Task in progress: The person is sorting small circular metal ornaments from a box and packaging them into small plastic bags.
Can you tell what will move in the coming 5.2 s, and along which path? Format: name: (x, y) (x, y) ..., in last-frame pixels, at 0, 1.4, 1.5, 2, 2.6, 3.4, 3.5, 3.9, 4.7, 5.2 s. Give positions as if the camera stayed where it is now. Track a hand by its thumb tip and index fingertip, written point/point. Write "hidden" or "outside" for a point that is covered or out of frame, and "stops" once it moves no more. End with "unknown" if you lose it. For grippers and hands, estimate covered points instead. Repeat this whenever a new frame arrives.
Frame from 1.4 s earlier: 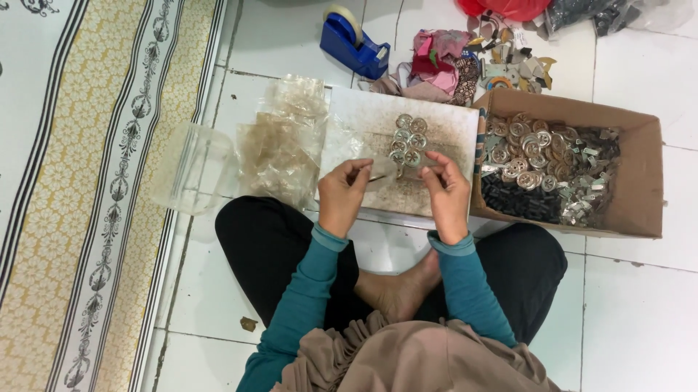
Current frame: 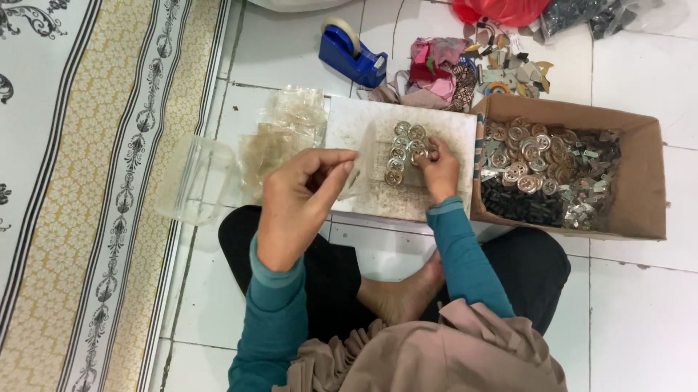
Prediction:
clear plastic bag: (358, 169) (396, 172) (392, 174) (381, 161) (382, 156) (408, 173) (407, 176) (394, 176) (391, 157) (389, 162)
stack of round metal ornaments: (395, 171) (395, 171) (395, 171) (395, 171) (395, 166) (450, 163) (431, 174) hidden hidden hidden
left hand: (347, 163)/(355, 153) (395, 157)/(404, 153) (394, 152)/(401, 149) (377, 138)/(383, 135) (369, 142)/(375, 137) (387, 159)/(393, 156) (386, 159)/(394, 157) (388, 153)/(395, 151) (372, 133)/(380, 129) (373, 134)/(381, 130)
right hand: (417, 157)/(429, 140) (420, 164)/(409, 162) (412, 169)/(405, 158) (438, 145)/(439, 138) (389, 173)/(404, 159) (460, 165)/(472, 160) (433, 179)/(449, 168) (400, 168)/(404, 154) (414, 133)/(416, 120) (404, 129)/(406, 115)

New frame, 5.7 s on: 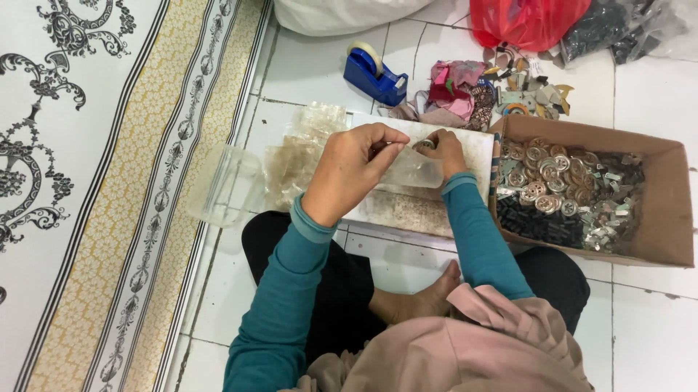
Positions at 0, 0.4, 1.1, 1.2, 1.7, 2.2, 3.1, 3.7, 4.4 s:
clear plastic bag: (412, 169) (410, 162) (372, 175) (369, 172) (378, 182) (385, 173) (404, 171) (405, 167) (381, 173)
stack of round metal ornaments: (425, 146) (436, 131) (413, 166) (408, 172) (408, 172) (408, 172) hidden hidden (404, 149)
left hand: (397, 145)/(404, 141) (393, 144)/(400, 140) (383, 140)/(389, 136) (371, 136)/(377, 132) (373, 138)/(377, 135) (376, 134)/(380, 131) (396, 137)/(403, 137) (394, 136)/(400, 136) (387, 134)/(391, 132)
right hand: (419, 147)/(428, 140) (438, 137)/(447, 114) (384, 175)/(383, 149) (379, 183)/(377, 155) (380, 172)/(384, 175) (421, 142)/(421, 133) (412, 162)/(418, 154) (411, 155)/(416, 152) (394, 153)/(394, 141)

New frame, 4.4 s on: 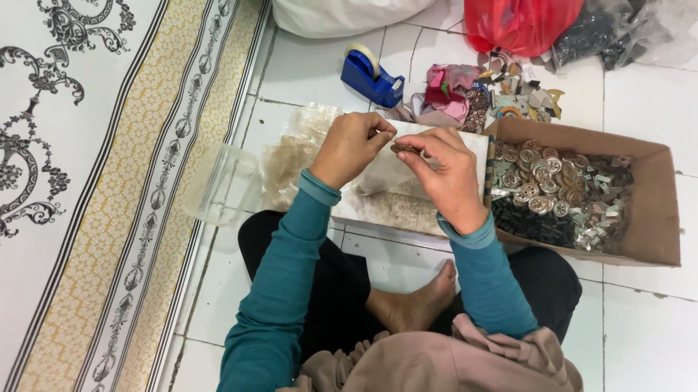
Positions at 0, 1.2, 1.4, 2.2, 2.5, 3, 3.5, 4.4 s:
clear plastic bag: (382, 172) (411, 174) (404, 181) (411, 180) (422, 168) (448, 175) (398, 181) (413, 196)
left hand: (388, 134)/(392, 132) (361, 195)/(363, 181) (368, 197)/(369, 185) (388, 214)/(380, 213) (389, 213)/(387, 205) (410, 220)/(398, 207) (405, 223)/(395, 221) (413, 234)/(418, 227)
right hand: (396, 152)/(397, 140) (445, 152)/(444, 146) (407, 154)/(405, 151) (425, 140)/(425, 134) (475, 115)/(480, 102) (412, 202)/(411, 200) (410, 214)/(409, 207) (422, 219)/(420, 219)

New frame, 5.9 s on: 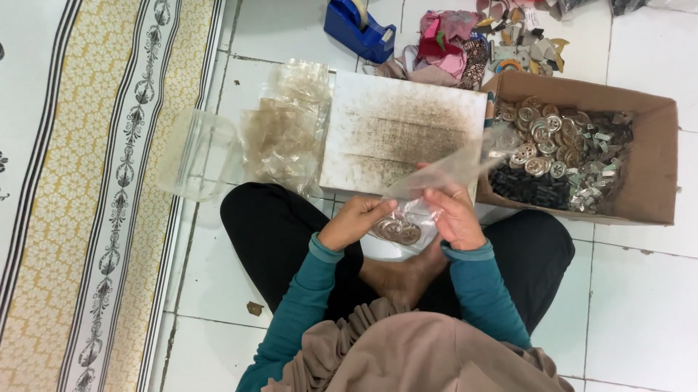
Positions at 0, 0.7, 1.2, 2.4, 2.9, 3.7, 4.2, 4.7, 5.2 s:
clear plastic bag: (428, 191) (443, 111) (399, 170) (395, 179) (396, 177) (397, 183) (396, 184) (396, 179) (398, 178)
left hand: (394, 203)/(391, 223) (399, 126)/(404, 119) (379, 161)/(401, 149) (398, 164)/(394, 131) (377, 202)/(386, 179) (380, 206)/(396, 192) stops
right hand: (422, 189)/(422, 166) (421, 128)/(422, 122) (406, 198)/(392, 183) (401, 154)/(406, 126) (411, 199)/(403, 182) (403, 220)/(403, 195) (395, 250)/(397, 232) (374, 235)/(371, 228) (370, 242)/(368, 238)

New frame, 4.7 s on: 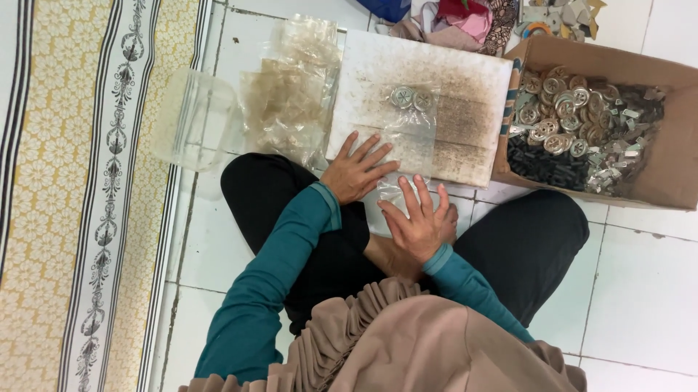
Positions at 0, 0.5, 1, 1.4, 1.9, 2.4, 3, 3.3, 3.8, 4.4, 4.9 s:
clear plastic bag: (408, 150) (410, 148) (407, 152) (408, 145) (413, 146) (414, 127) (413, 123) (414, 123) (413, 121) (416, 117) (414, 113)
left hand: (386, 179)/(402, 164) (385, 175)/(401, 163) (386, 174)/(402, 162) (387, 174)/(402, 162) (391, 177)/(394, 170) (398, 169)/(401, 145) (393, 146)/(385, 123) (393, 147)/(387, 125) (401, 151)/(400, 130) (429, 168)/(419, 124) (420, 168)/(419, 123)
right hand: (382, 209)/(379, 201) (378, 216)/(375, 212) (442, 184)/(438, 160) (426, 178)/(419, 153) (427, 185)/(420, 162) (431, 161)/(428, 159) (433, 147)/(447, 132) (432, 148)/(433, 138) (433, 149)/(431, 138) (431, 143)/(431, 126) (399, 149)/(417, 118)

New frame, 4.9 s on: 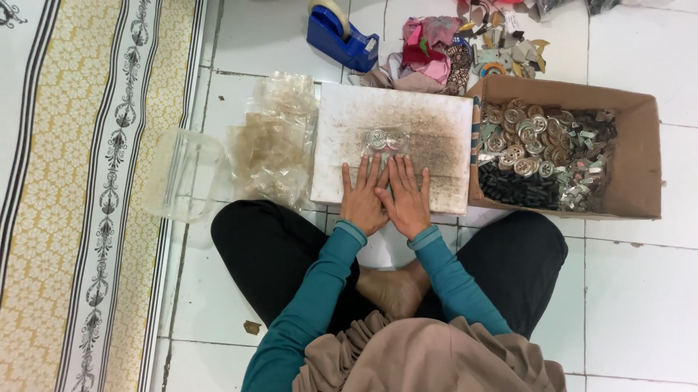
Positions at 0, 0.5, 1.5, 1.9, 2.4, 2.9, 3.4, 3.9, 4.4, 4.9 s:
clear plastic bag: (386, 155) (386, 162) stops
left hand: (398, 204)/(392, 163) (403, 207)/(392, 166) (385, 153)/(378, 132) (380, 152)/(379, 134) (379, 149)/(381, 135) (387, 177)/(385, 156) (380, 218)/(385, 176) (379, 210)/(385, 182) (379, 209)/(385, 181) (377, 205)/(382, 192)
right hand: (375, 189)/(389, 159) (389, 178)/(402, 150) (392, 150)/(392, 135) (391, 150)/(395, 135) (393, 152)/(395, 137) (395, 165)/(398, 145) (379, 216)/(387, 178) stops

